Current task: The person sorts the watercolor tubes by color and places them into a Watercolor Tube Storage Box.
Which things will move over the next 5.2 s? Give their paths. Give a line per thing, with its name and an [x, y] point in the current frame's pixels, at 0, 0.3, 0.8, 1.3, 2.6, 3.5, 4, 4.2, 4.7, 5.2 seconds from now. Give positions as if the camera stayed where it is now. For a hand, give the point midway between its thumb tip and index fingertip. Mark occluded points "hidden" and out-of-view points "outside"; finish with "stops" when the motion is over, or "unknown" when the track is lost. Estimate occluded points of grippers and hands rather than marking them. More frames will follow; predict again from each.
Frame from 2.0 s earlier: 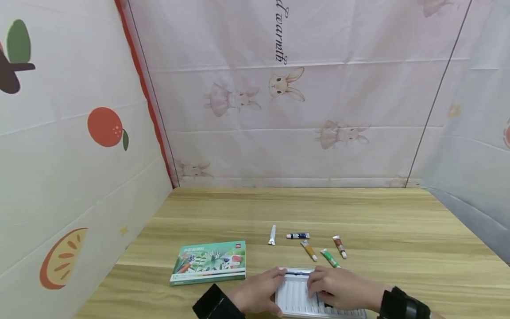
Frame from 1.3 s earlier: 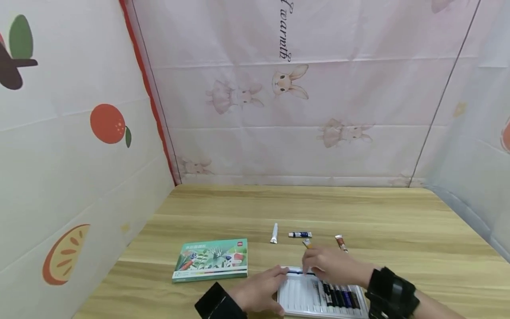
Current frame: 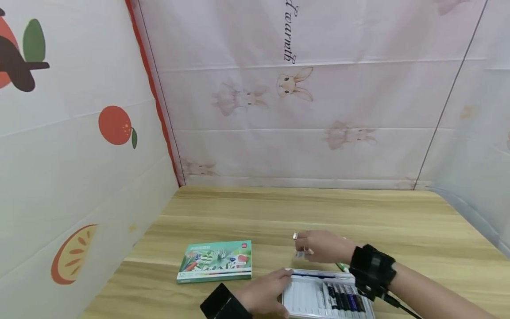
white paint tube: [298, 246] [318, 281] [319, 289] [317, 296] [314, 301] [314, 301] [314, 301] [314, 301] [315, 299] [314, 297]
right hand: [299, 257] [310, 289] [316, 289] [311, 291] [308, 302] [304, 296] [305, 297] [304, 296] [310, 293] [316, 286]

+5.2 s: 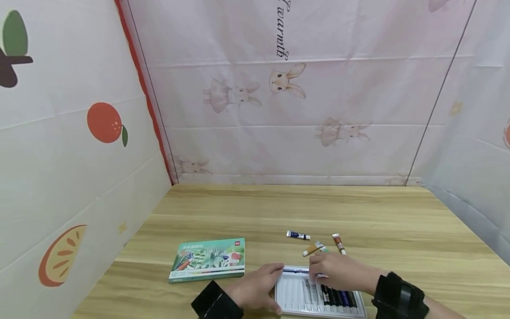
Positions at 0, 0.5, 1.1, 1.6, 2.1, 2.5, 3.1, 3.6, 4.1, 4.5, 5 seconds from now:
reddish-brown paint tube: [339, 244] [339, 244] [339, 244] [340, 245] [345, 251] [335, 253] [301, 301] [301, 298] [302, 298] [302, 297] [301, 293]
green paint tube: [323, 248] [323, 248] [323, 248] [323, 248] [323, 248] [323, 248] [323, 248] [323, 248] [323, 248] [323, 248] [333, 257]
right hand: [309, 282] [306, 286] [311, 287] [337, 250] [337, 254] [330, 255] [291, 299] [294, 300] [294, 302] [295, 295] [322, 256]

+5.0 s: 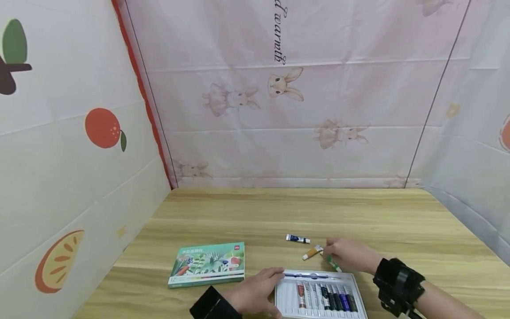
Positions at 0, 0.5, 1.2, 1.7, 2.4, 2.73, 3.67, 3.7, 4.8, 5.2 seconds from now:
green paint tube: [331, 261] [333, 263] [302, 282] [295, 304] stops
right hand: [322, 259] [327, 267] [297, 283] [287, 303] [288, 302] [288, 304] [287, 303] [287, 302] [306, 255] [312, 258]

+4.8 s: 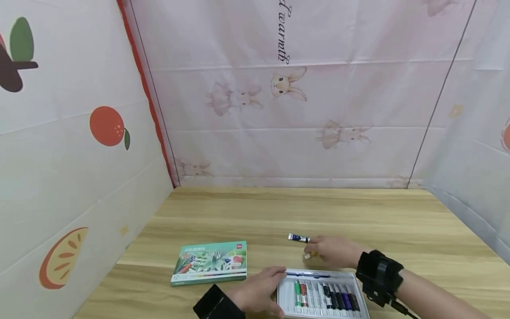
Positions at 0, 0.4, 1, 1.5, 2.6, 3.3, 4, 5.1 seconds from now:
ochre yellow paint tube: [312, 253] [316, 255] [288, 301] [290, 302] [291, 297] stops
right hand: [308, 255] [314, 258] [282, 296] [283, 300] [285, 299] [284, 302] [287, 299] [296, 254]

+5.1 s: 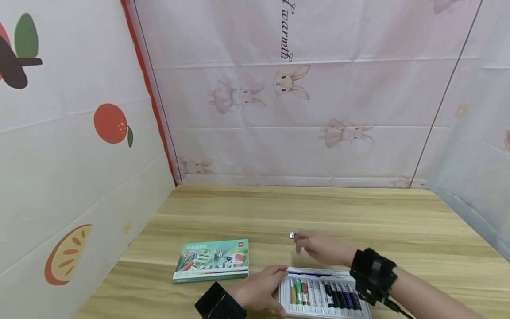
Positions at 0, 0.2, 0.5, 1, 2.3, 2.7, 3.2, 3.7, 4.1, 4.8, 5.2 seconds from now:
dark blue paint tube: [299, 237] [300, 237] [307, 244] [314, 251] [285, 293] [285, 293] [285, 293] [284, 295] [285, 295] [283, 295] [296, 291]
right hand: [298, 253] [299, 244] [305, 247] [309, 254] [280, 295] [281, 298] [281, 298] [281, 297] [280, 302] [281, 299] [288, 289]

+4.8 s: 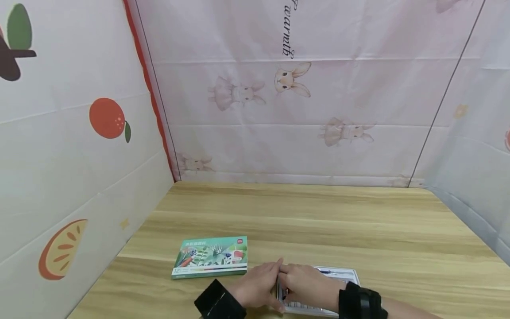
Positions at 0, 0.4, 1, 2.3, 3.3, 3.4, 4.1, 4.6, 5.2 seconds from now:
green paint tube: [309, 292] [309, 292] [309, 292] [309, 292] [309, 292] [309, 292] [309, 292] [325, 290] [319, 290]
dark blue paint tube: [284, 292] [298, 289] [298, 289] [298, 289] [298, 289] [298, 289] [298, 289] [309, 287] hidden
green illustrated paint box sleeve: [211, 257] [211, 257] [211, 257] [216, 257] [250, 279] [251, 278] [253, 279] [255, 279] [264, 280]
white plastic paint tray: [320, 292] [320, 292] [320, 292] [320, 292] [330, 288] [329, 288] [330, 287] [331, 288] [323, 287]
left hand: [281, 283] [281, 283] [288, 297] [211, 257] [244, 275] [245, 276] unknown
right hand: [280, 296] [287, 286] [322, 294] [332, 303] [330, 295] [320, 298] [313, 297] [313, 298] [308, 296]

